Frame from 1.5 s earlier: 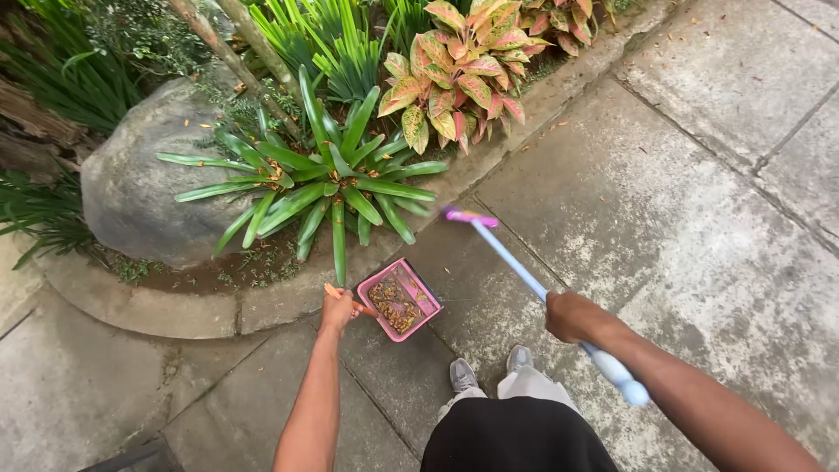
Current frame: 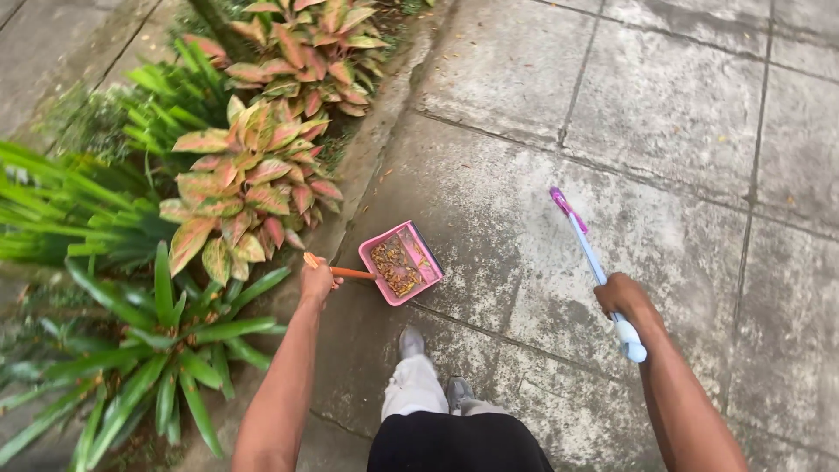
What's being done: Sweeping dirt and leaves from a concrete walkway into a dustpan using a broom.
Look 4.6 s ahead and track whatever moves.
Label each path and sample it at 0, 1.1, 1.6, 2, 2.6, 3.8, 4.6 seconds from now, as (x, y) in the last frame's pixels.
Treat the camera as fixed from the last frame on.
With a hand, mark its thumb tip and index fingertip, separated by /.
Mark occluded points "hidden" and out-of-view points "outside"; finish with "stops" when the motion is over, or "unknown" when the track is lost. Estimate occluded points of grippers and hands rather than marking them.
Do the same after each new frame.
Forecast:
broom with light blue handle and purple head: (589, 253) (536, 180) (505, 150) (476, 116) (470, 135) (485, 160) (441, 178)
pink dustpan with orange handle: (399, 264) (418, 213) (409, 211) (398, 220) (389, 234) (381, 254) (367, 267)
left hand: (322, 258)/(328, 263) (380, 199)/(383, 202) (355, 213)/(357, 216) (332, 236)/(340, 240) (318, 258)/(334, 264) (331, 255)/(342, 261) (319, 284)/(329, 284)
right hand: (600, 292)/(606, 301) (539, 217)/(545, 219) (538, 163)/(542, 166) (491, 150)/(493, 147) (508, 157)/(513, 157) (504, 196)/(509, 193) (467, 210)/(470, 208)

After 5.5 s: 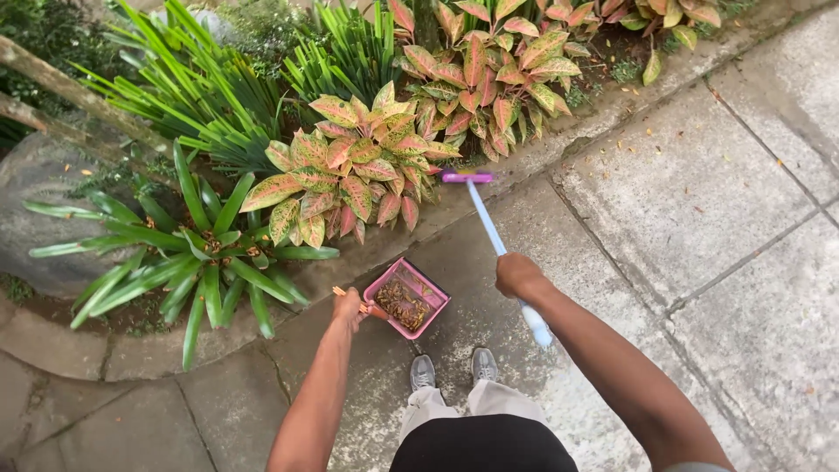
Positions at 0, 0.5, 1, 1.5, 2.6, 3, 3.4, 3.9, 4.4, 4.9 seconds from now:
broom with light blue handle and purple head: (494, 236) (507, 274) (456, 302) (491, 276) (397, 350) (464, 351) (452, 349) (512, 351) (682, 365) (722, 398)
pink dustpan with orange handle: (405, 298) (404, 306) (362, 321) (341, 320) (334, 331) (344, 329) (364, 320) (398, 318) (505, 287) (577, 263)
left hand: (353, 288)/(359, 293) (327, 321)/(336, 329) (280, 329)/(291, 334) (276, 309)/(285, 315) (285, 312)/(295, 320) (296, 303)/(307, 314) (323, 306)/(332, 317) (338, 298)/(343, 305) (435, 249)/(437, 254) (515, 214)/(518, 225)
right hand: (508, 280)/(510, 275) (553, 317)/(550, 300) (504, 341)/(501, 330) (495, 318)/(502, 315) (439, 408)/(439, 395) (491, 402)/(502, 398) (474, 401)/(476, 396) (536, 405)/(540, 397) (679, 414)/(676, 420) (719, 432)/(718, 446)

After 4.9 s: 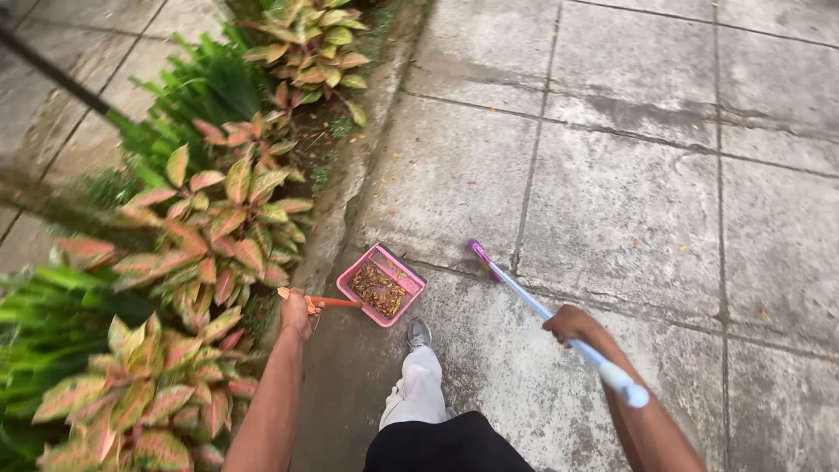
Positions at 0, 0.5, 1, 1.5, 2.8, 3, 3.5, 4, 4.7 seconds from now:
broom with light blue handle and purple head: (530, 300) (562, 245) (567, 188) (505, 152) (443, 112) (433, 132) (440, 111) (421, 152) (421, 160)
pink dustpan with orange handle: (380, 285) (404, 248) (428, 202) (416, 188) (379, 198) (371, 204) (367, 212) (354, 225) (350, 226)
left hand: (301, 290)/(311, 295) (341, 230)/(346, 236) (376, 183)/(377, 184) (368, 187)/(372, 190) (334, 214)/(348, 218) (332, 220)/(340, 223) (317, 234)/(335, 241) (315, 236)/(317, 239) (314, 234)/(320, 240)
right hand: (543, 327)/(552, 336) (569, 282)/(575, 292) (570, 213)/(575, 217) (527, 161)/(528, 166) (455, 135)/(458, 135) (459, 140)/(462, 138) (460, 125)/(464, 122) (450, 151)/(460, 151) (442, 154)/(453, 163)

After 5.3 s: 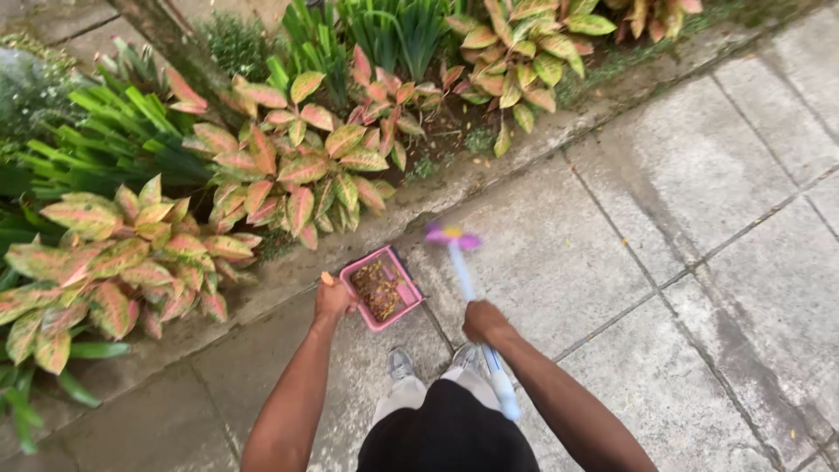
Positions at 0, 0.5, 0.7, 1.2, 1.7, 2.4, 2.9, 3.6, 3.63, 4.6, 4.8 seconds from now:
broom with light blue handle and purple head: (467, 286) (523, 293) (547, 274) (509, 334) (479, 328) (538, 272) (521, 281) (466, 285) (470, 280) (399, 313) (450, 273)
pink dustpan with orange handle: (381, 287) (394, 285) (395, 291) (392, 288) (374, 287) (371, 295) (373, 291) (347, 300) (347, 301) (296, 319) (297, 317)
left hand: (340, 277)/(349, 287) (337, 277)/(342, 286) (361, 281)/(364, 286) (333, 280)/(334, 286) (337, 277)/(334, 279) (321, 280)/(327, 287) (309, 281)/(312, 287) (270, 305)/(272, 314) (266, 308)/(269, 316) (228, 323)/(234, 329) (223, 309)/(235, 320)
right hand: (478, 322)/(482, 315) (542, 328)/(549, 331) (551, 309)/(555, 307) (535, 365)/(540, 367) (488, 357)/(500, 367) (533, 305)/(538, 308) (538, 313)/(547, 310) (486, 311)/(493, 305) (490, 307)/(498, 303) (423, 334)/(435, 337) (468, 304)/(474, 302)

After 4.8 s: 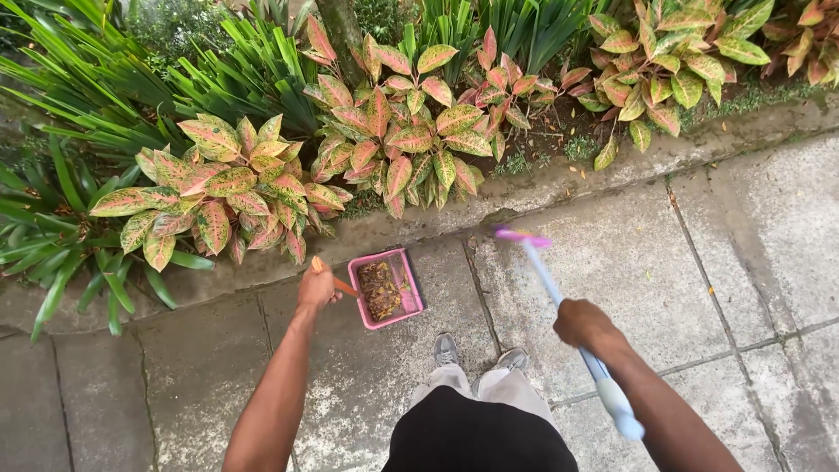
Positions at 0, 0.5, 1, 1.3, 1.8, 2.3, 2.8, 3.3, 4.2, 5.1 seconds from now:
broom with light blue handle and purple head: (551, 286) (508, 317) (565, 302) (538, 324) (532, 303) (554, 311) (550, 318) (513, 336) (529, 338) (508, 292)
pink dustpan with orange handle: (385, 287) (417, 284) (435, 275) (438, 276) (440, 278) (443, 281) (441, 284) (438, 283) (422, 284) (427, 287)
left hand: (324, 262)/(330, 274) (377, 258)/(383, 274) (409, 254)/(412, 269) (409, 256)/(412, 262) (413, 257)/(414, 265) (405, 262)/(411, 273) (404, 260)/(407, 267) (401, 266)/(404, 274) (376, 267)/(384, 282) (381, 277)/(385, 282)
right hand: (564, 322)/(568, 321) (546, 356)/(546, 349) (570, 342)/(574, 343) (563, 359)/(571, 366) (549, 350)/(550, 345) (563, 356)/(565, 354) (572, 358)/(579, 360) (538, 371)/(543, 372) (557, 376)/(566, 377) (544, 334)/(537, 316)

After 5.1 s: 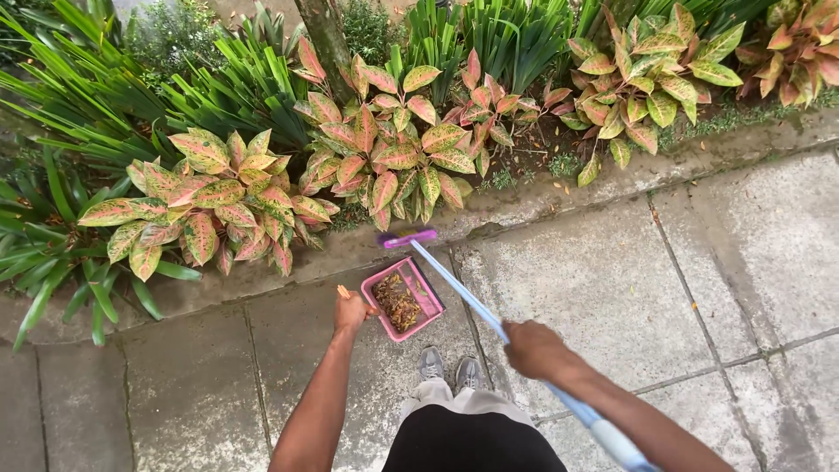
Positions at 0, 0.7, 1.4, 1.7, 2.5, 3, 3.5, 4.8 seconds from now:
broom with light blue handle and purple head: (476, 304) (459, 268) (517, 292) (521, 345) (465, 373) (473, 352) (466, 362) (571, 392)
pink dustpan with orange handle: (401, 299) (398, 295) (400, 299) (400, 301) (385, 311) (385, 311) (366, 306) (420, 317)
left hand: (354, 290)/(359, 294) (333, 301)/(338, 308) (343, 299)/(347, 306) (341, 297)/(346, 304) (364, 297)/(358, 293) (358, 291)/(358, 295) (289, 309)/(289, 310) (358, 287)/(362, 292)
right hand: (509, 346)/(504, 328) (478, 297)/(478, 286) (534, 339)/(535, 318) (549, 382)/(546, 365) (484, 407)/(486, 398) (471, 399)/(476, 395) (485, 402)/(488, 390) (573, 436)/(577, 429)

